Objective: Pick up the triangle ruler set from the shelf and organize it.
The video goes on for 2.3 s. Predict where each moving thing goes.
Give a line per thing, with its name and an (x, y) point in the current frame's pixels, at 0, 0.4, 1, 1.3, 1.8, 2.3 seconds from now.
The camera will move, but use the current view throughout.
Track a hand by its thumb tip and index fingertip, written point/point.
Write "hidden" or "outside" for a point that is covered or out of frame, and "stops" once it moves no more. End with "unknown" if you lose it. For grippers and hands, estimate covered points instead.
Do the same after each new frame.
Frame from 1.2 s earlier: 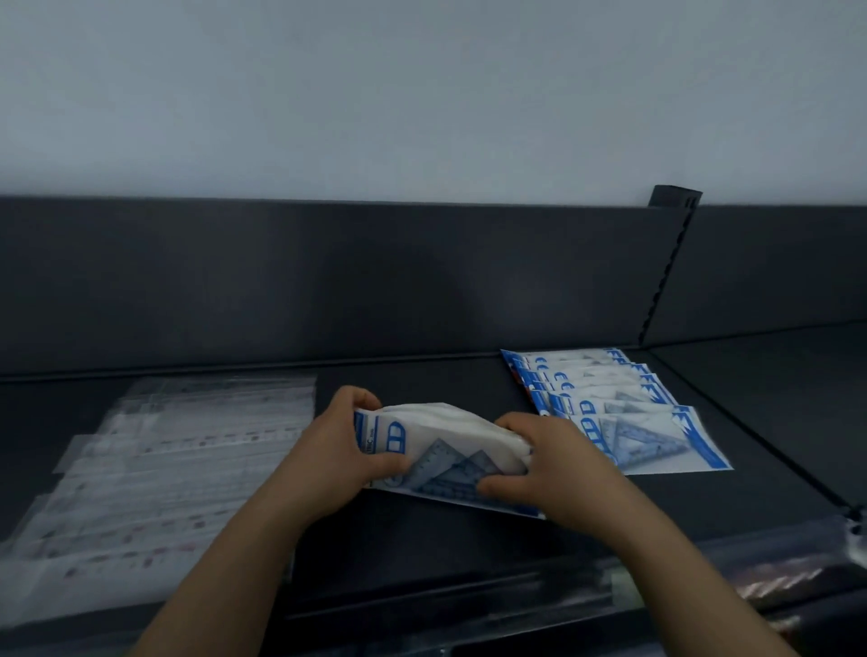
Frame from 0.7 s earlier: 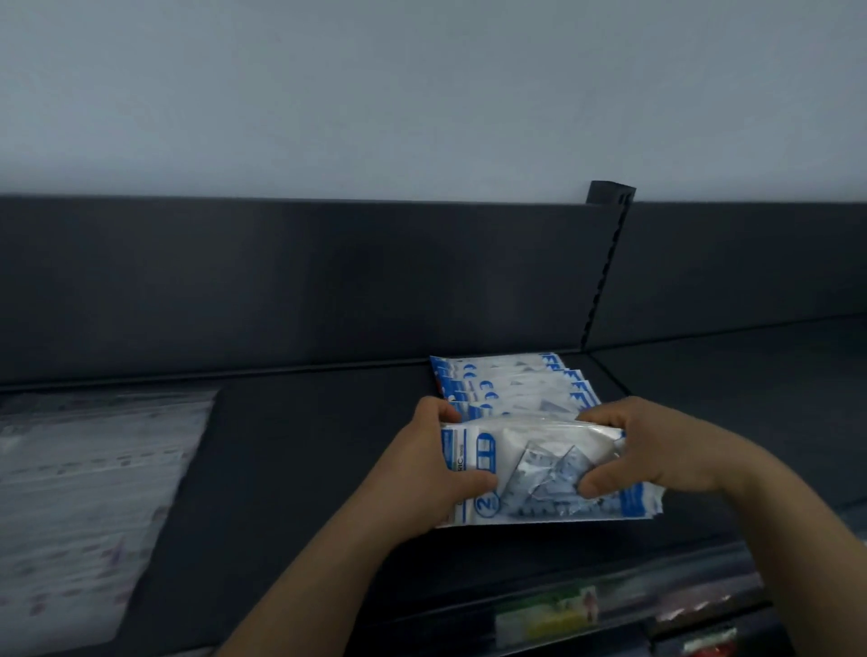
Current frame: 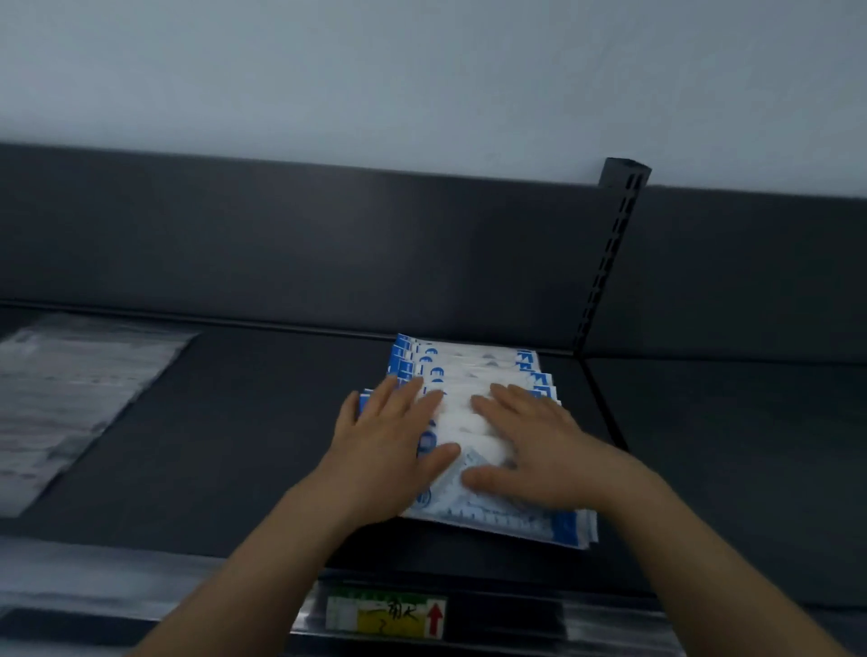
bundle of blue-and-white triangle ruler set packets: (474, 474) (460, 502) (481, 508) stops
left hand: (455, 441)/(439, 376) (449, 516)/(427, 417) (430, 435)/(402, 380) (397, 435)/(380, 393) (421, 457)/(430, 404) (447, 433)/(433, 404)
right hand: (461, 473)/(470, 387) (472, 519)/(484, 421) (565, 401)/(572, 388) (595, 416)/(598, 401) (571, 436)/(572, 410) (512, 428)/(517, 404)

